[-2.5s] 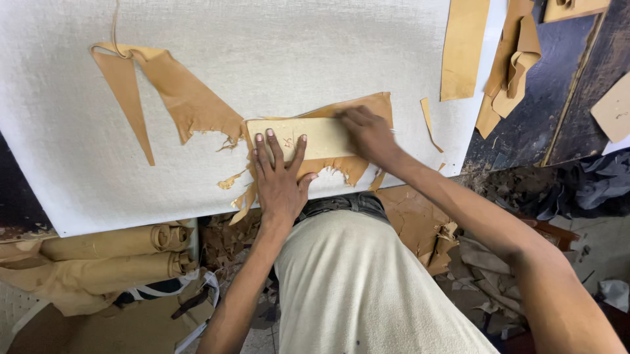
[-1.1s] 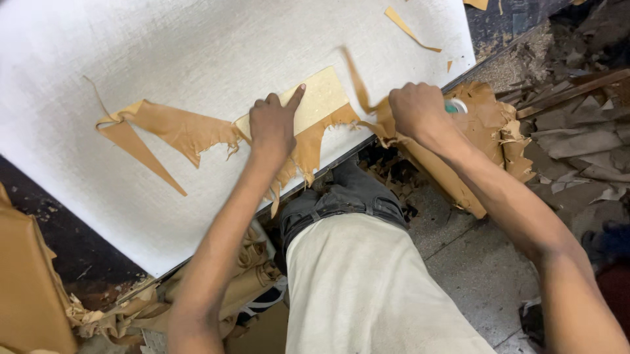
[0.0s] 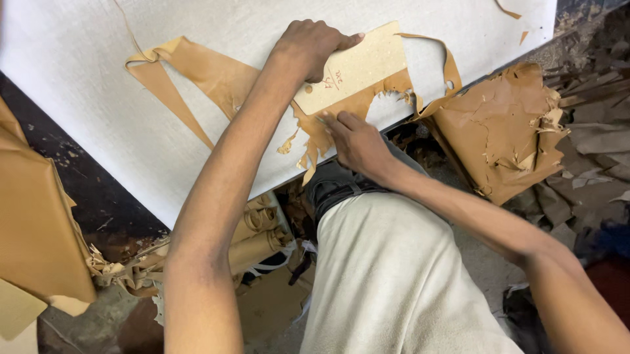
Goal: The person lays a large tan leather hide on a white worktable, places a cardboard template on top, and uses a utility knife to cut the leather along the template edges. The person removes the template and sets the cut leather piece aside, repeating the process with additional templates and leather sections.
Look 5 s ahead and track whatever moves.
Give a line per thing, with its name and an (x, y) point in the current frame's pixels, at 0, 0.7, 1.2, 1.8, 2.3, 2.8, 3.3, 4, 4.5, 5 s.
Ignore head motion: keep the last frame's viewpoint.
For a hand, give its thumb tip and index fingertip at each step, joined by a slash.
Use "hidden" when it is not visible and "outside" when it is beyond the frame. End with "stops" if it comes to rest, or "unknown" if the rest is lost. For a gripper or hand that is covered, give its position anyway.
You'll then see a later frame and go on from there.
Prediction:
small rectangular cardboard template: (349, 69) (331, 78) (452, 91) (222, 226) (159, 264) (168, 224) (337, 144) (401, 144) (308, 281) outside
teal utility knife: hidden (444, 55) (428, 63) (405, 12) (350, 65) (357, 63) outside outside stops
ragged tan leather scrap: (271, 103) (271, 103) (271, 103) (271, 103) (271, 103) (271, 103) (268, 110) (274, 106) (301, 219) hidden
rectangular cut leather piece: hidden hidden hidden (322, 103) (287, 113) (298, 100) outside outside hidden hidden
rectangular cut leather piece: outside outside outside (388, 8) (291, 112) (290, 108) hidden hidden hidden hidden
left hand: (319, 63)/(365, 32) (297, 73)/(334, 47) (324, 108)/(314, 66) (188, 179)/(188, 179) (228, 181)/(189, 200) (221, 172)/(190, 196) (281, 156)/(264, 145) (326, 143)/(321, 143) (295, 257)/(293, 257) (135, 336)/(112, 349)
right hand: (336, 134)/(326, 114) (394, 84)/(375, 71) (428, 65)/(419, 51) (385, 13)/(377, 1) (330, 68)/(336, 52) (344, 67)/(346, 59) outside outside (564, 341)/outside outside

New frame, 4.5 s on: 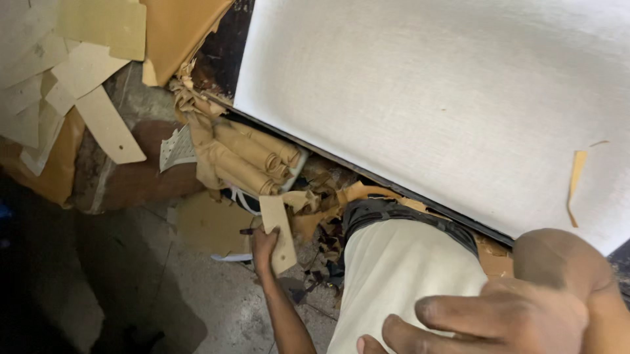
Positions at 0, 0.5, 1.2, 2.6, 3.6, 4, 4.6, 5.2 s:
small rectangular cardboard template: (278, 233) (182, 130) (87, 90) stops
large tan leather hide: outside outside outside (373, 179) (453, 116) (527, 91) (530, 86) (474, 105)
left hand: (279, 226)/(276, 226) (171, 137)/(154, 129) (339, 7)/outside (382, 160)/(386, 150) (314, 46)/(295, 27) outside (248, 16)/(243, 10) (271, 134)/(263, 136)
right hand: (415, 337)/(389, 325) (265, 304)/(252, 281) (333, 219)/(343, 207) (467, 278)/(457, 247) outside outside outside (558, 272)/(572, 282)

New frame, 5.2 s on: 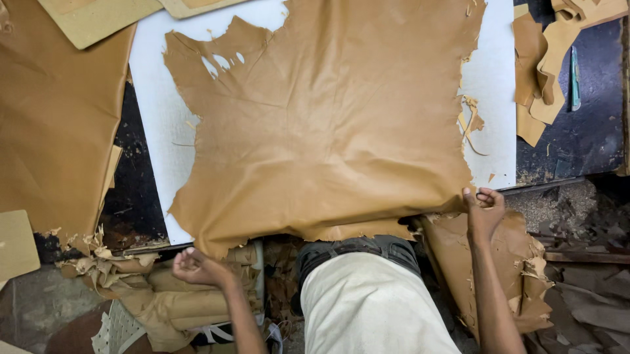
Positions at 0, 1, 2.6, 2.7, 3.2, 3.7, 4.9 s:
large tan leather hide: (330, 123) (319, 152) (334, 116) (320, 125) outside outside (64, 172)
jagged tan leather hide: (54, 133) (54, 133) outside outside (268, 303) (240, 308) (345, 120)
left hand: (190, 247)/(184, 253) (258, 243)/(260, 237) outside outside (261, 333)/(245, 323) outside (129, 140)/(105, 117)
right hand: (470, 191)/(482, 191) (456, 209)/(449, 210) (401, 148)/(424, 147) (365, 157)/(375, 155) (134, 172)/(117, 147) (261, 287)/(241, 256) (472, 174)/(492, 162)

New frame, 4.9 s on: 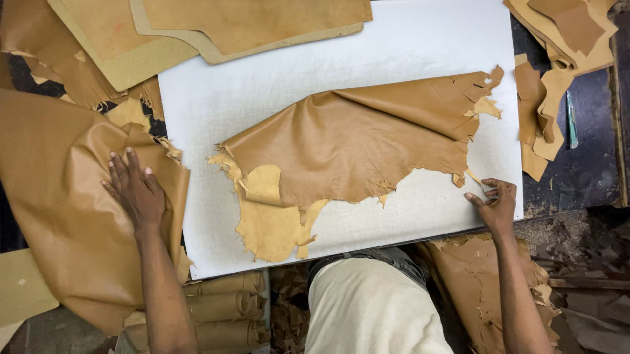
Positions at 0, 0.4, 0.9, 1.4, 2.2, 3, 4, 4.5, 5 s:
large tan leather hide: (89, 202) (97, 190) stops
jagged tan leather hide: (354, 148) (354, 148) (334, 133) (289, 51) (317, 173) (365, 279) (319, 161) (312, 167) (311, 160)
left hand: (149, 169)/(128, 149) (197, 161)/(191, 154) (209, 121)/(207, 139) (110, 167)/(108, 144) (208, 218)/(209, 213) outside/(186, 331) (216, 196)/(214, 201) (226, 234)/(218, 228) (314, 221)/(307, 201)
right hand: (467, 197)/(484, 186) (475, 220)/(468, 213) (445, 102)/(454, 102) (599, 59)/(578, 58) (479, 158)/(471, 159) (522, 198)/(512, 189) (447, 154)/(456, 161) (444, 162)/(452, 167) (386, 194)/(394, 171)

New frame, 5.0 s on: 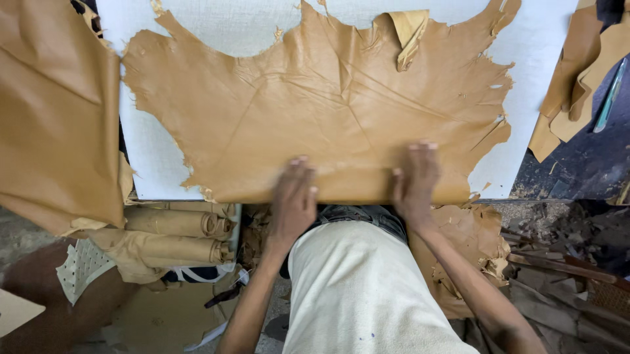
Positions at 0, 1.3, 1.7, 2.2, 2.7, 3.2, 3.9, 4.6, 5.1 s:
jagged tan leather hide: (320, 113) (297, 110) (296, 106) stops
large curved cardboard template: outside outside outside outside outside outside (299, 100) (329, 133) (208, 256)
left hand: (312, 186)/(309, 163) (241, 102)/(238, 80) (247, 104)/(245, 82) (255, 113)/(253, 91) (254, 107)/(232, 76) (239, 116)/(239, 98) (209, 167)/(201, 147) (221, 237)/(208, 229) (156, 260)/(137, 246)
right hand: (399, 171)/(415, 148) (325, 87)/(326, 58) outside outside outside outside (373, 161)/(369, 155) (398, 183)/(414, 148) (312, 257)/(286, 227)

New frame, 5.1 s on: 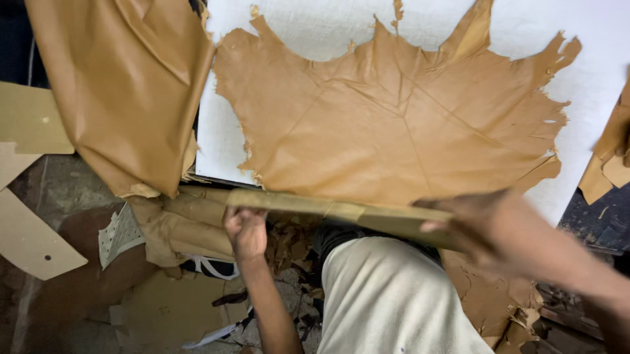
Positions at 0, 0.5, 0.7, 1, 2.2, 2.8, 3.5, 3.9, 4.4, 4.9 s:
jagged tan leather hide: (384, 113) (384, 113) (384, 113) (384, 113) (384, 113) (384, 113) (384, 113) (459, 80) (399, 44) (403, 49)
large curved cardboard template: (340, 211) (423, 123) (429, 155) (414, 148) (409, 142) (409, 150) (425, 142) (422, 145) (395, 128) (397, 143)
left hand: (259, 216)/(247, 199) (256, 166)/(256, 153) (259, 160)/(259, 146) (284, 165)/(272, 140) (291, 170)/(269, 142) (293, 169)/(277, 138) (300, 160)/(285, 135) (394, 123)/(380, 90) (389, 118)/(380, 88) (291, 62)/(272, 39)
right hand: (437, 233)/(414, 202) (552, 181)/(567, 163) (467, 203)/(478, 192) (456, 197)/(476, 189) (514, 204)/(529, 192) (494, 216)/(519, 203) (507, 208)/(530, 195) (394, 63)/(410, 34) (385, 46)/(395, 52) (438, 49)/(465, 29)

